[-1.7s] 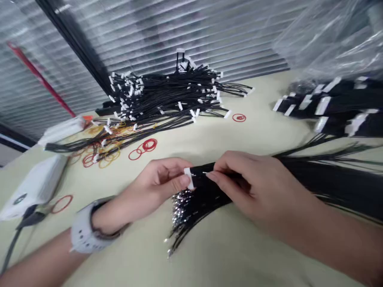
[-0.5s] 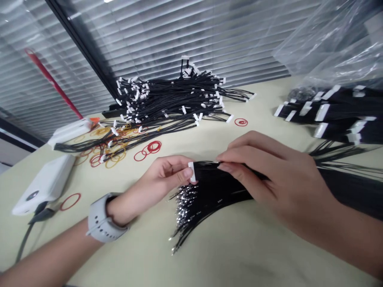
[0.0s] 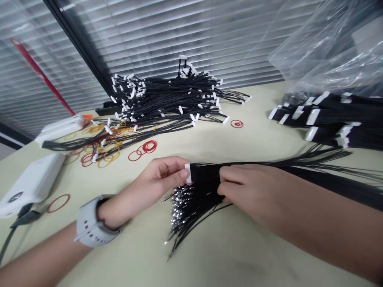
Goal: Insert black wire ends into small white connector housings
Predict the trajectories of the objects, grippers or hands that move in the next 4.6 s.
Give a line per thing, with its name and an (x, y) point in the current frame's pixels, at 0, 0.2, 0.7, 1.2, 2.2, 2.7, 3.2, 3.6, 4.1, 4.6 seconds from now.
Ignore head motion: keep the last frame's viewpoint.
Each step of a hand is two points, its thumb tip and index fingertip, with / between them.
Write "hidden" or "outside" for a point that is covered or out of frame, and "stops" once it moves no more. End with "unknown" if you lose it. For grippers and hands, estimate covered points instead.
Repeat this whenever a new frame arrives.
left hand: (194, 172)/(196, 178) (194, 171)/(196, 177) (193, 172)/(195, 172) (189, 168)/(194, 171) (189, 169)/(195, 169) (190, 169)/(195, 171) (190, 169)/(193, 174) (190, 169)/(193, 172) stops

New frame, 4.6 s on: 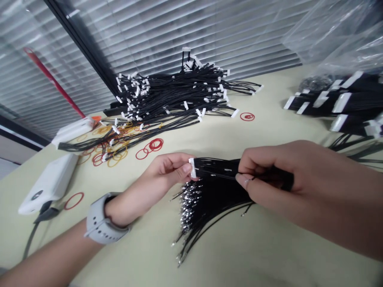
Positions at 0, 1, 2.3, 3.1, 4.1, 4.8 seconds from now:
black wire harness with wide white connector: (206, 167) (207, 168) (209, 172) (211, 175) (208, 177) (205, 163)
left hand: (197, 167)/(204, 169) (198, 167)/(205, 170) (202, 171)/(212, 174) (203, 175)/(214, 174) (209, 180)/(216, 175) (195, 162)/(197, 166)
right hand: (247, 183)/(260, 198) (240, 178)/(251, 192) (228, 181)/(237, 192) (227, 180)/(238, 191) (227, 177)/(222, 185) (241, 148)/(221, 139)

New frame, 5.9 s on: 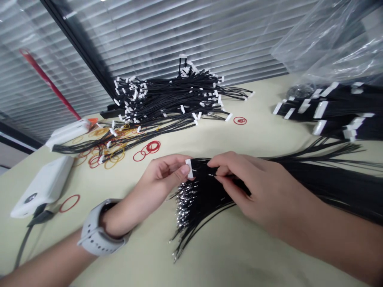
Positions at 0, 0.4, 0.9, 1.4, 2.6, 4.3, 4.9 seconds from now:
left hand: (193, 167)/(198, 166) (193, 169)/(198, 166) (195, 168)/(200, 167) (194, 168)/(200, 168) (198, 172)/(206, 169) (198, 170)/(203, 173) (198, 171)/(206, 171)
right hand: (226, 177)/(211, 170) (230, 183)/(210, 176) (225, 181)/(214, 182) (231, 172)/(220, 174) (225, 177)/(216, 184) (245, 193)/(237, 203) (229, 197)/(210, 196)

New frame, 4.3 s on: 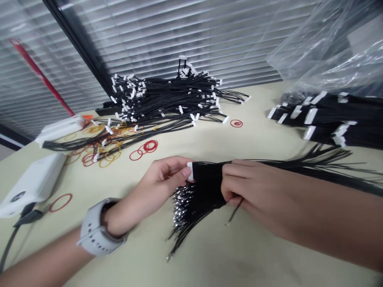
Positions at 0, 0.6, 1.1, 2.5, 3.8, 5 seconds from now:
black wire harness with wide white connector: (203, 171) (199, 172) (202, 172) (197, 165) (201, 174) (198, 164)
left hand: (195, 170)/(200, 173) (196, 171)/(203, 171) (196, 170)/(204, 167) (188, 165)/(191, 165) (198, 175)/(207, 171) (190, 163)/(195, 159)
right hand: (240, 194)/(233, 203) (225, 198)/(207, 196) (219, 210)/(205, 218) (215, 174)/(212, 179) (210, 178)/(211, 189) (227, 166)/(204, 160)

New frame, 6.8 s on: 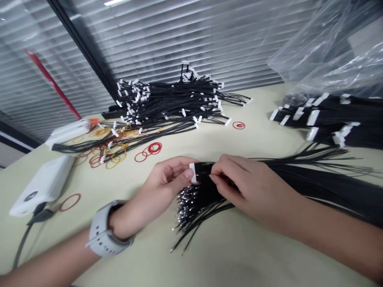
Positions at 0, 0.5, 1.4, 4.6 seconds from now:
thin black wire harness with small white connector: (154, 136) (154, 136) (154, 136) (146, 137)
left hand: (198, 171)/(203, 167) (199, 173)/(205, 171) (200, 174)/(206, 172) (163, 148)/(163, 143)
right hand: (218, 175)/(218, 183) (217, 179)/(219, 186) (219, 182)/(220, 188) (180, 132)/(178, 125)

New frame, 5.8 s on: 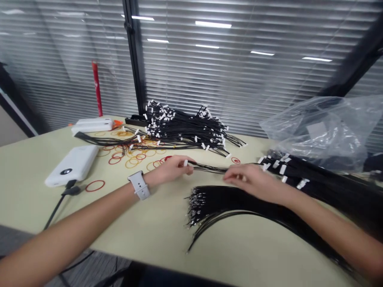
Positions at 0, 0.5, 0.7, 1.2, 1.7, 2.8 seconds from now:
thin black wire harness with small white connector: (220, 150) (232, 172) (232, 173) (230, 174) (230, 175) (218, 182)
right hand: (229, 176)/(227, 179) (216, 189)/(216, 195) (216, 185)/(214, 190) (218, 186)/(218, 191) (222, 185)/(221, 190) (222, 186)/(220, 192)

